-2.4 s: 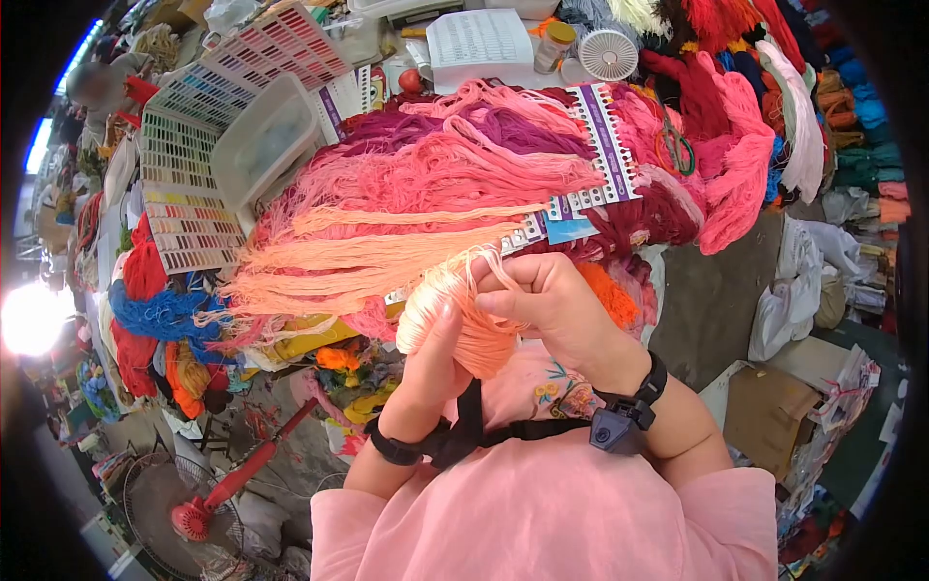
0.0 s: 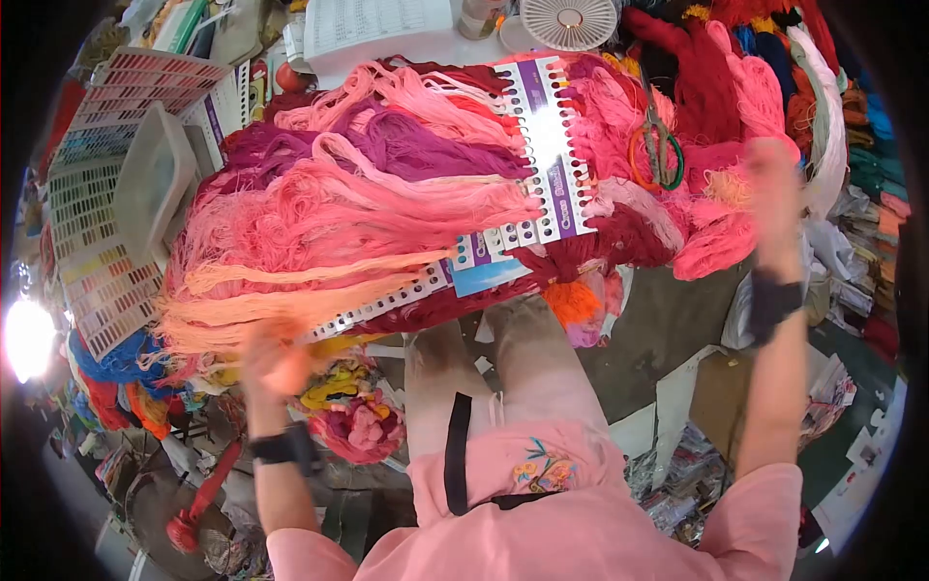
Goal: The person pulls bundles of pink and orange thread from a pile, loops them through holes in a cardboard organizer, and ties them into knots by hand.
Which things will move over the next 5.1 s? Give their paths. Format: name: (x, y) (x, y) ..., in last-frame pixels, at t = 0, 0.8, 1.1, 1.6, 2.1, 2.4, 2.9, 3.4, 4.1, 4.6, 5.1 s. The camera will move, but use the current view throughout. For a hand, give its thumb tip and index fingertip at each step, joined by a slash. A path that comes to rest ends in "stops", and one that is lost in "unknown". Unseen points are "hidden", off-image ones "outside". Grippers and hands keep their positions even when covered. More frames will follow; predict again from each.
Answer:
large peach thread skein: (287, 363) (437, 255) (416, 252) (438, 249) (413, 255) (456, 245) (281, 341) (330, 396) (322, 488) (296, 520) (295, 528)
thin peach thread bundle: (730, 187) (607, 193) (603, 193) (603, 195) (600, 196) (602, 198) (342, 275) (317, 242) stops
white punched organizer card with peach threads: (399, 295) (476, 259) (466, 258) (482, 263) (467, 262) (483, 249) (429, 278) (421, 287) (428, 291) stops
left hand: (262, 344)/(268, 335) (488, 246)/(491, 251) (465, 249)/(466, 251) (484, 245)/(488, 248) (444, 251)/(456, 249) (489, 247)/(495, 248) (237, 282)/(249, 270) (306, 367)/(340, 338) (345, 479)/(385, 442) (318, 518)/(352, 484) (305, 518)/(351, 492)
right hand: (757, 164)/(748, 159) (500, 257)/(499, 237) (506, 248)/(505, 235) (505, 249)/(504, 238) (505, 251)/(506, 235) (512, 244)/(511, 228) (485, 251)/(491, 230) (480, 278)/(486, 258) (400, 499)/(379, 500) (366, 538)/(351, 535) (375, 541)/(362, 541)

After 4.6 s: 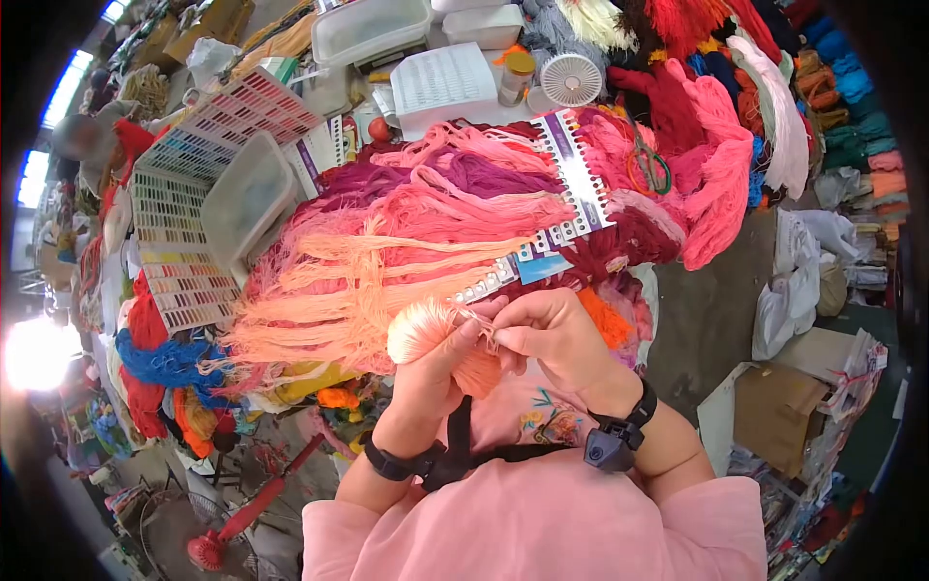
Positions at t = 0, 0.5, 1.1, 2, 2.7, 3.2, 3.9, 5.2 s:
large peach thread skein: (443, 341) (440, 351) (449, 351) (448, 356) (446, 357) (450, 365) (443, 368) (450, 352)
left hand: (469, 323)/(493, 302) (456, 328)/(490, 312) (460, 327)/(490, 310) (435, 325)/(490, 311) (465, 344)/(477, 325) (446, 343)/(488, 320) (461, 349)/(479, 327) (467, 358)/(482, 346)
right hand: (505, 336)/(493, 335) (515, 325)/(505, 329) (495, 342)/(484, 344) (493, 350)/(477, 347) (498, 352)/(491, 348) (505, 339)/(493, 340) (501, 351)/(500, 359) (563, 346)/(564, 348)

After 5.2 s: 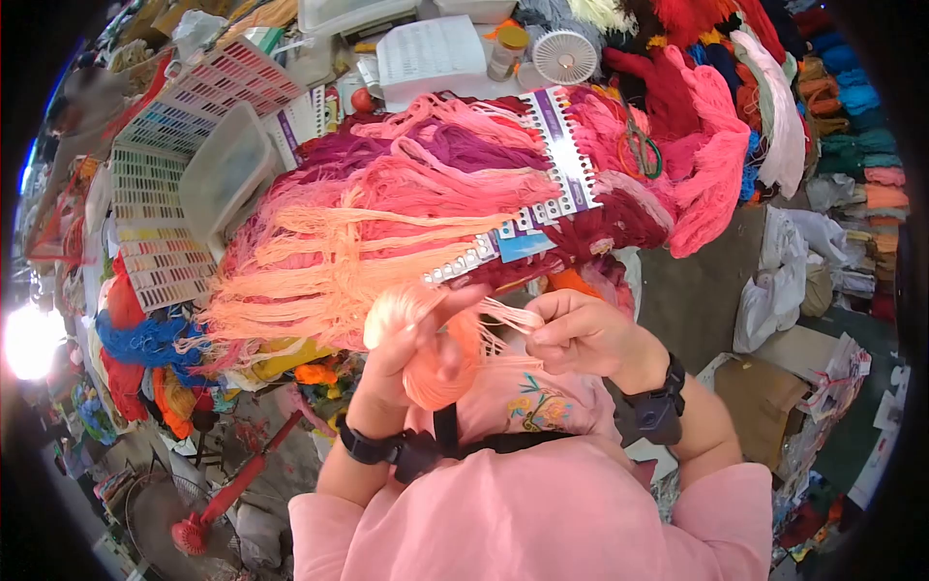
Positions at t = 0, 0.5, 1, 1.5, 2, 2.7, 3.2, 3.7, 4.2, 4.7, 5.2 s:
large peach thread skein: (417, 337) (350, 314) (443, 237) (497, 221) (493, 212) (497, 218) (360, 270) (452, 278) (430, 321) (405, 341) (417, 338)
thin peach thread bundle: (508, 315) (546, 242) (652, 168) (617, 188) (611, 190) (612, 194) (419, 246) (391, 218) stops
white punched organizer card with peach threads: (482, 248) (482, 248) (482, 248) (523, 243) (527, 237) (522, 238) (489, 244) (478, 250) stops
left hand: (434, 344)/(450, 331) (298, 321)/(302, 318) (473, 227)/(478, 230) (529, 219)/(532, 223) (528, 209)/(529, 210) (527, 215)/(527, 215) (315, 223)/(325, 217) (453, 262)/(475, 252) (453, 305)/(469, 281) (429, 325)/(456, 296) (430, 312)/(459, 292)
right hand: (537, 334)/(539, 337) (684, 159)/(683, 168) (583, 175)/(582, 174) (551, 216)/(547, 202) (549, 212)/(545, 200) (543, 214)/(545, 202) (531, 217)/(535, 203) (518, 250)/(521, 245) (480, 312)/(471, 313) (466, 335)/(453, 338) (489, 313)/(487, 320)

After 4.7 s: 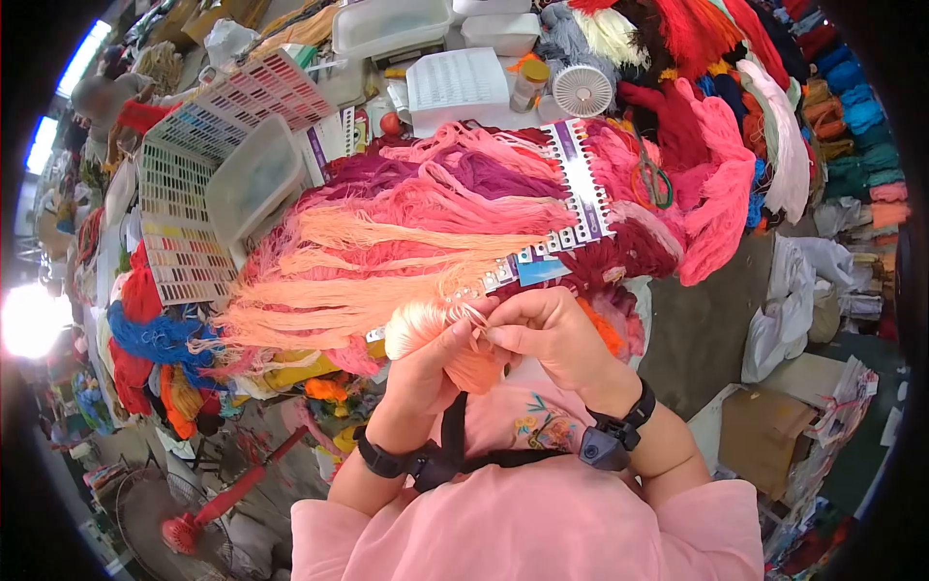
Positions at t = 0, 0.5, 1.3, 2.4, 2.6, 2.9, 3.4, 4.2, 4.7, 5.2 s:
large peach thread skein: (440, 338) (452, 335) (458, 340) (454, 330) (451, 331) (446, 334) (446, 342) (458, 318) (472, 272) (335, 364)
thin peach thread bundle: hidden hidden hidden hidden hidden hidden hidden (505, 293) (567, 291) (677, 230)
left hand: (463, 324)/(487, 301) (465, 312)/(491, 297) (443, 306)/(494, 281) (471, 318)/(488, 291) (466, 313)/(482, 294) (463, 314)/(483, 296) (448, 319)/(487, 304) (476, 318)/(486, 294) (430, 271)/(440, 277) (276, 346)/(286, 340)
right hand: (498, 334)/(486, 336) (520, 314)/(518, 321) (497, 327)/(485, 328) (518, 321)/(502, 316) (510, 318)/(500, 318) (504, 322)/(494, 322) (518, 331)/(499, 326) (511, 309)/(506, 308) (633, 270)/(633, 275) (765, 172)/(760, 170)

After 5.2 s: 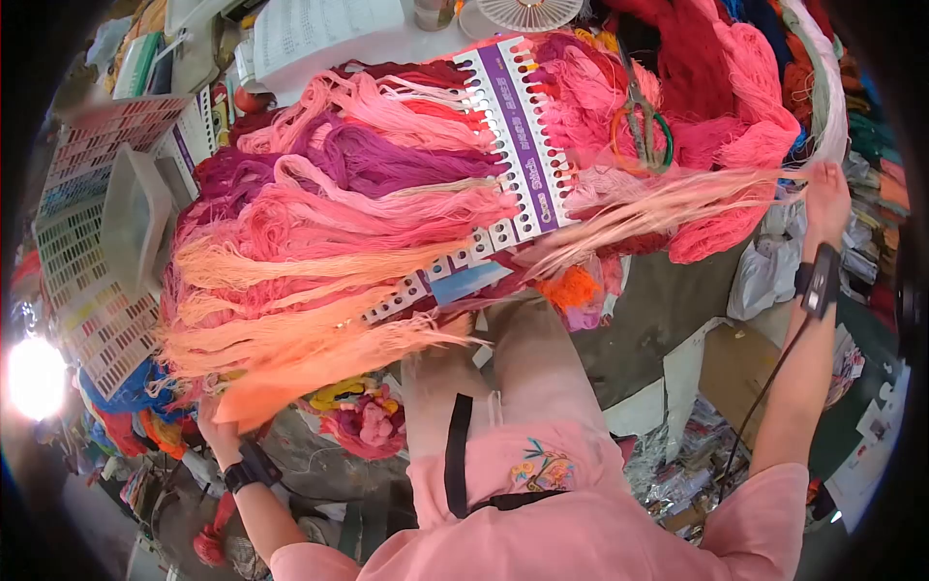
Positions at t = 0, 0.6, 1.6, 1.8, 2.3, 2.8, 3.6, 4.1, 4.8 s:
large peach thread skein: (269, 389) (442, 263) (433, 263) (459, 249) (450, 246) (406, 270) (345, 300) (424, 268) (424, 264)
thin peach thread bundle: (675, 203) (615, 154) (607, 179) (605, 179) (570, 208) (422, 251) (350, 225) (329, 215) (330, 217)
white punched organizer card with peach threads: (421, 283) (497, 247) (476, 257) (491, 256) (478, 266) (450, 266) (433, 276) (468, 259) (467, 265)
left hand: (209, 394)/(216, 382) (497, 242)/(499, 247) (458, 244)/(471, 240) (493, 243)/(504, 231) (472, 237)/(475, 238) (424, 244)/(420, 224) (362, 280)/(361, 279) (467, 249)/(460, 245) (474, 246)/(474, 243)
right hand: (816, 163)/(810, 157) (518, 236)/(519, 225) (515, 239)/(512, 221) (520, 234)/(514, 217) (510, 232)/(503, 223) (507, 233)/(501, 227) (494, 242)/(496, 242) (487, 241)/(480, 232) (487, 243)/(484, 233)

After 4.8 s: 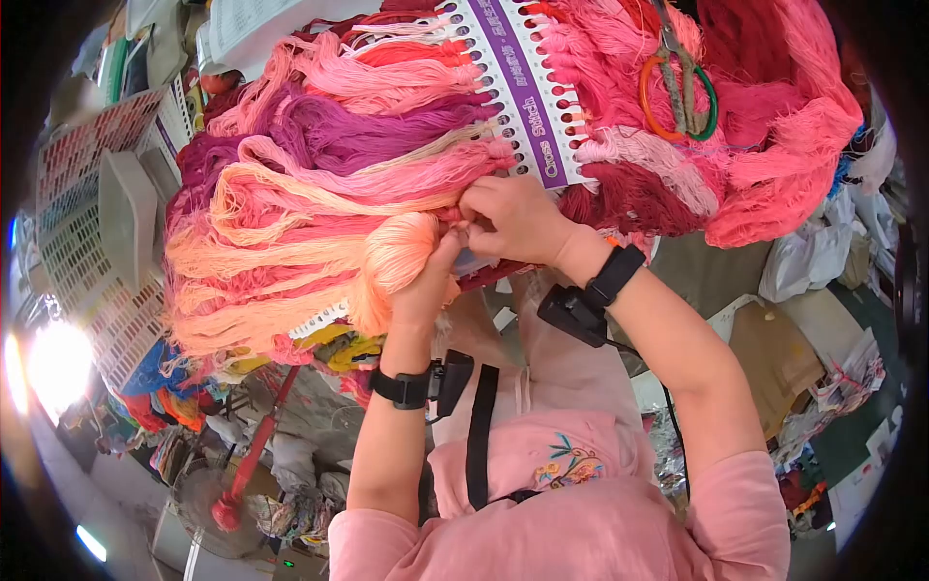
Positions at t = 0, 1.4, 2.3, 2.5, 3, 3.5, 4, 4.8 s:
large peach thread skein: (399, 253) (298, 335) (267, 520) (256, 533) (247, 543) (244, 543) (252, 547) (258, 547)
thin peach thread bundle: (298, 200) (272, 180) stops
white punched organizer card with peach threads: (462, 244) (404, 262) (378, 297) stops
left hand: (460, 229)/(461, 224) (297, 296)/(304, 293) (266, 521)/(285, 499) (248, 522)/(272, 512) (219, 539)/(254, 524) (243, 542)/(255, 535) (241, 539)/(254, 529) (236, 535)/(268, 535)
right hand: (477, 225)/(473, 212) (461, 229)/(456, 200) (307, 534)/(298, 527) (275, 554)/(266, 541) (273, 560)/(265, 546) (273, 562)/(271, 561) (280, 568)/(279, 568) (305, 572)/(299, 569)

